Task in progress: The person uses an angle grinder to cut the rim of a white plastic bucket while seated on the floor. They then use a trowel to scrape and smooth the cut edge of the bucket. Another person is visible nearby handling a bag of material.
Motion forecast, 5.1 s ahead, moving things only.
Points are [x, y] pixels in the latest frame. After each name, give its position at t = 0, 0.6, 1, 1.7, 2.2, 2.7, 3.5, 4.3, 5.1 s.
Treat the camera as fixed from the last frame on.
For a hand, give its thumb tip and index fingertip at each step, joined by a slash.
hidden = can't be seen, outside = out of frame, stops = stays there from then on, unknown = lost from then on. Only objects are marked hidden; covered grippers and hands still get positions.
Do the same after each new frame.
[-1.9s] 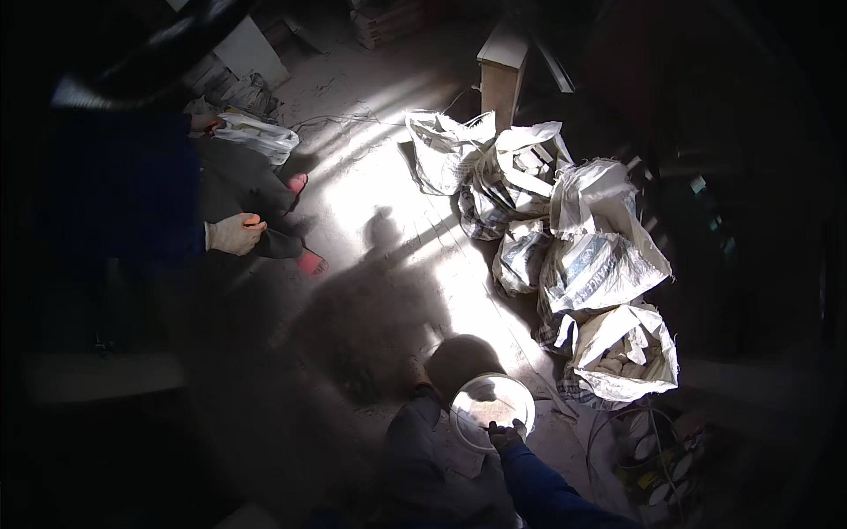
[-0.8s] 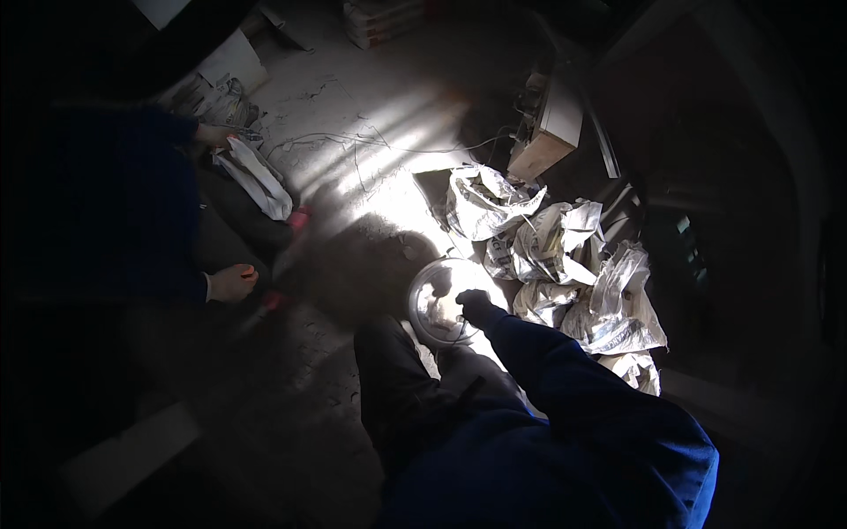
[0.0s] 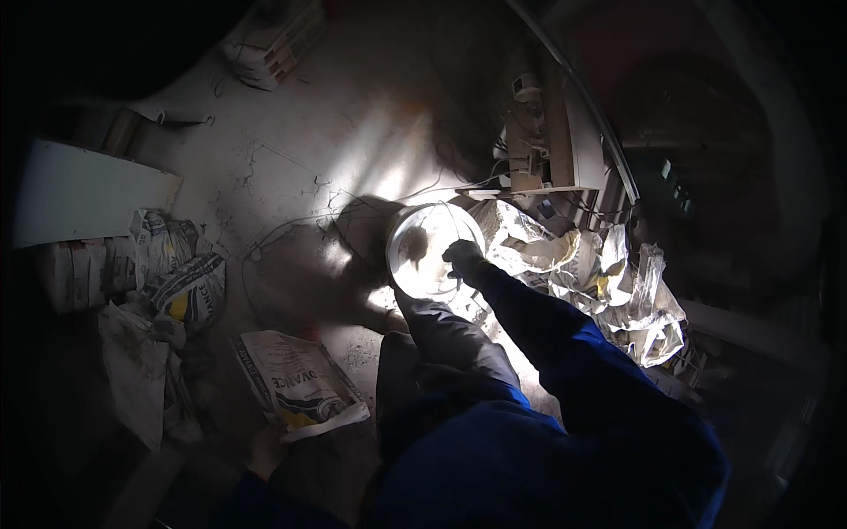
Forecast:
plastic bucket with white lid: [434, 251] [394, 169] [379, 129] [388, 106] [394, 109] [388, 115] [389, 125] [367, 143] [362, 154]
yellow and grey angle grinder: hidden hidden hidden hidden hidden hidden [503, 170] [480, 142] [485, 160]
left hand: [282, 435]/[282, 423] [237, 340]/[243, 352] [152, 227]/[155, 245] [265, 64]/[268, 77] [317, 36]/[317, 43] [335, 2]/[339, 6] [476, 171]/[479, 172] [423, 148]/[409, 148] [468, 175]/[472, 170]
right hand: [452, 271]/[444, 260] [403, 195]/[403, 198] [381, 163]/[379, 165] [369, 122]/[375, 126] [342, 133]/[344, 138] [334, 113]/[339, 121] [352, 160]/[344, 177] [331, 189]/[328, 203] [331, 208]/[332, 221]

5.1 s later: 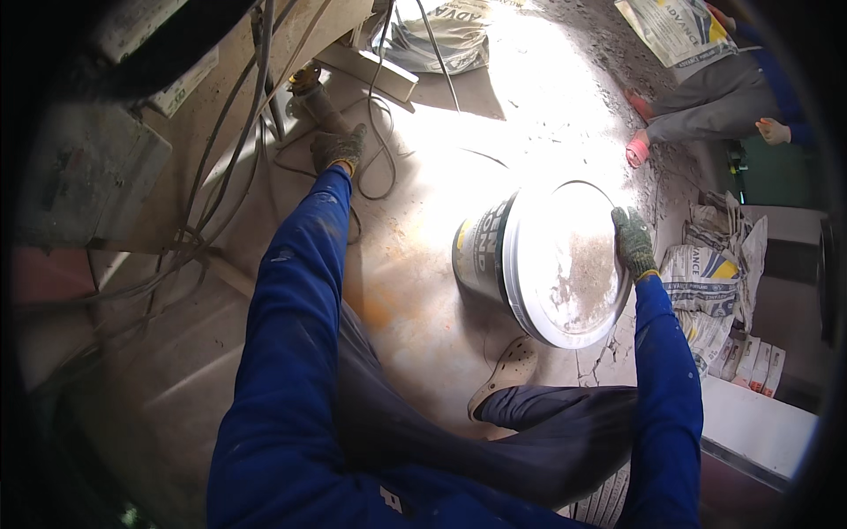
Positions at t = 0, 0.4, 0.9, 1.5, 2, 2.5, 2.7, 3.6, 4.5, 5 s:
plastic bucket with white lid: [549, 263] [551, 262] [550, 252] [554, 250] [554, 259] [558, 218] stops
yellow and grey angle grinder: [319, 106] [315, 96] [393, 214] [491, 284] [572, 202] [590, 177] [560, 189] [624, 309] [641, 364] [616, 448]
left hand: [346, 128]/[324, 138] [340, 111]/[332, 113] [378, 214]/[381, 220] [455, 330]/[452, 308] [485, 242]/[489, 219] [509, 188]/[514, 177] [498, 184]/[503, 173] [520, 269]/[511, 264] [528, 370]/[528, 340] [508, 403]/[514, 381]
right hand: [615, 224]/[616, 209] [611, 216]/[623, 209] [606, 203]/[618, 202] [618, 258]/[593, 263] [589, 301]/[564, 300] [604, 260]/[580, 265] [607, 256]/[581, 263] [604, 258]/[632, 266] [590, 306]/[552, 271] [565, 354]/[538, 328]

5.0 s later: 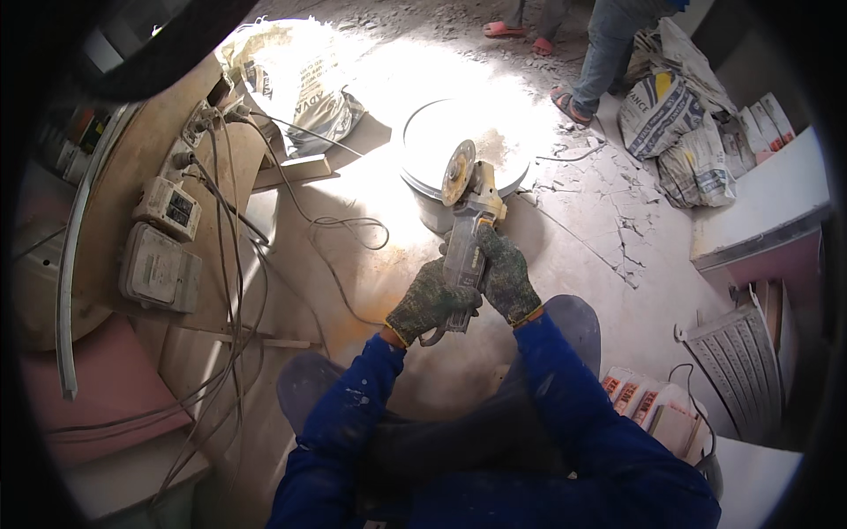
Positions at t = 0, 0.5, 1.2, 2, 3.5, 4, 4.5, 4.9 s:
yellow and grey angle grinder: [468, 227] [517, 244] [476, 281] [420, 303] [429, 284] [422, 268] [422, 262] [423, 259]
left hand: [475, 296]/[477, 280] [512, 328]/[502, 280] [466, 354]/[459, 321] [426, 361]/[421, 346] [432, 345]/[427, 328] [424, 335]/[422, 319] [418, 337]/[415, 319] [415, 332]/[414, 318]
right hand: [486, 230]/[460, 231] [542, 226]/[514, 229] [476, 274]/[471, 268] [411, 295]/[419, 289] [426, 264]/[423, 277] [420, 249]/[419, 263] [421, 243]/[416, 259] [421, 241]/[417, 257]

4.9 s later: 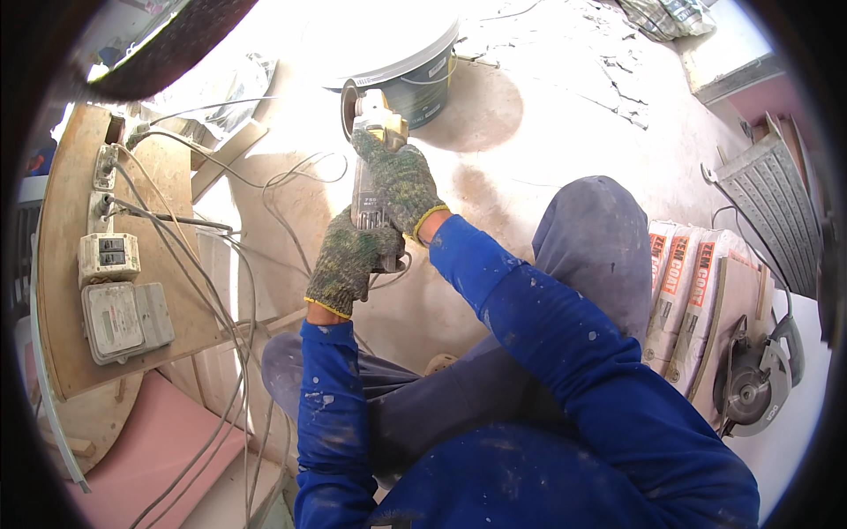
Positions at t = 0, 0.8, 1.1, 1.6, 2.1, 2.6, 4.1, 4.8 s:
yellow and grey angle grinder: [373, 159] [373, 158] [373, 157] [372, 157] [372, 158] [373, 157] [367, 175] [326, 202]
left hand: [400, 247]/[394, 232] [405, 254]/[395, 234] [405, 249]/[396, 232] [405, 251]/[396, 231] [396, 242]/[389, 225] [402, 249]/[394, 232] [400, 259]/[391, 242] [371, 266]/[363, 254]
right hand: [355, 138]/[369, 162] [358, 134]/[365, 162] [356, 137]/[364, 158] [357, 136]/[366, 154] [357, 137]/[367, 159] [353, 138]/[372, 159] [356, 156]/[377, 184] [312, 191]/[326, 193]

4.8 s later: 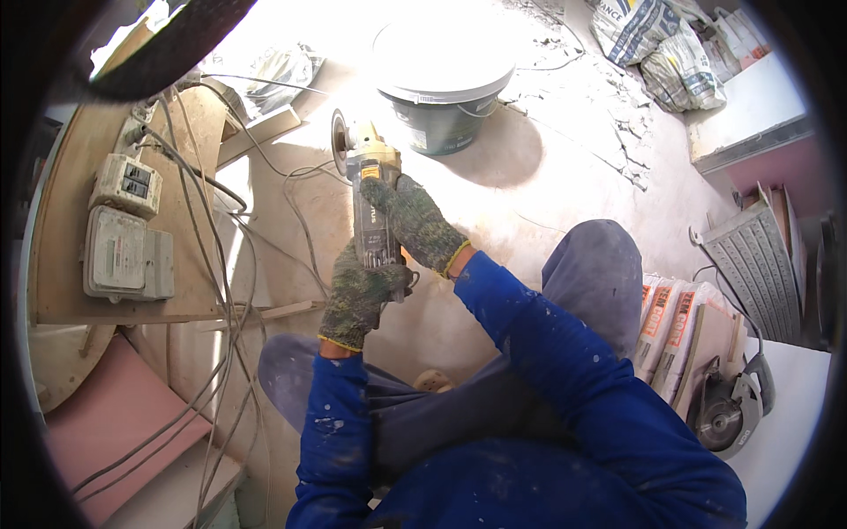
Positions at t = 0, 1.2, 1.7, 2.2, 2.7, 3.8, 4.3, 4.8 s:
yellow and grey angle grinder: [373, 196] [323, 210] [303, 208] [338, 178] [329, 144] [298, 151] stops
left hand: [404, 264]/[397, 252] [363, 253]/[341, 250] [331, 253]/[313, 251] [362, 219]/[345, 222] [351, 181]/[334, 183] [321, 189]/[306, 193] [319, 184]/[302, 193] [317, 179]/[309, 183]
right hand: [365, 182]/[369, 190] [379, 244]/[397, 215] [386, 227]/[401, 195] [394, 205]/[397, 168] [391, 185]/[396, 162] [406, 186]/[410, 162] [406, 188]/[409, 168] [407, 188]/[409, 171]

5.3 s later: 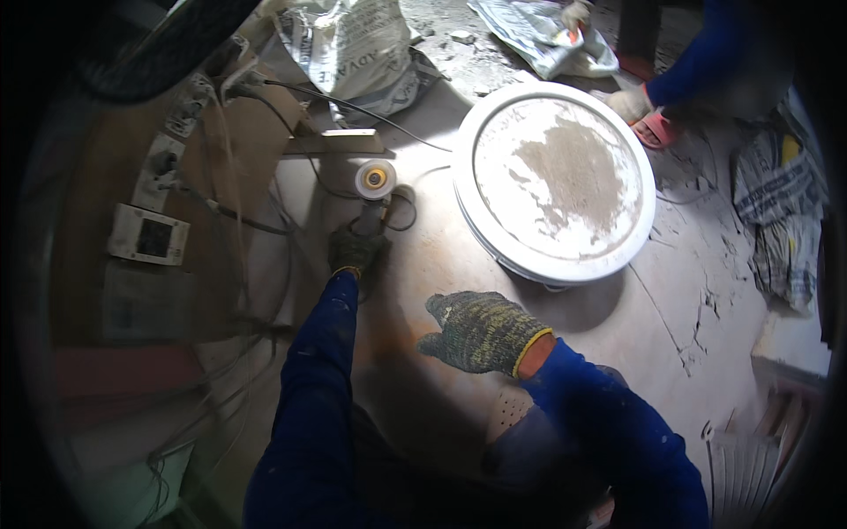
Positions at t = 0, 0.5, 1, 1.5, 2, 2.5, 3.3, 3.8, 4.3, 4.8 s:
black power plug with cord: [241, 90] [259, 92] hidden hidden hidden [290, 112] hidden hidden hidden hidden
left hand: [375, 237]/[361, 226] [250, 108]/[270, 104] [241, 89]/[276, 73] [241, 84]/[265, 73] [242, 82]/[266, 67] [250, 71]/[275, 68] [428, 194]/[423, 215] [481, 231]/[498, 203] [500, 187]/[503, 194] [499, 186]/[503, 195]
right hand: [427, 338]/[443, 314] [265, 97]/[280, 93] [258, 99]/[272, 90] [249, 102]/[265, 87] [250, 104]/[266, 91] [292, 119]/[310, 114] [451, 337]/[429, 328] [558, 252]/[533, 266] [557, 239]/[545, 241] [531, 251]/[533, 239]

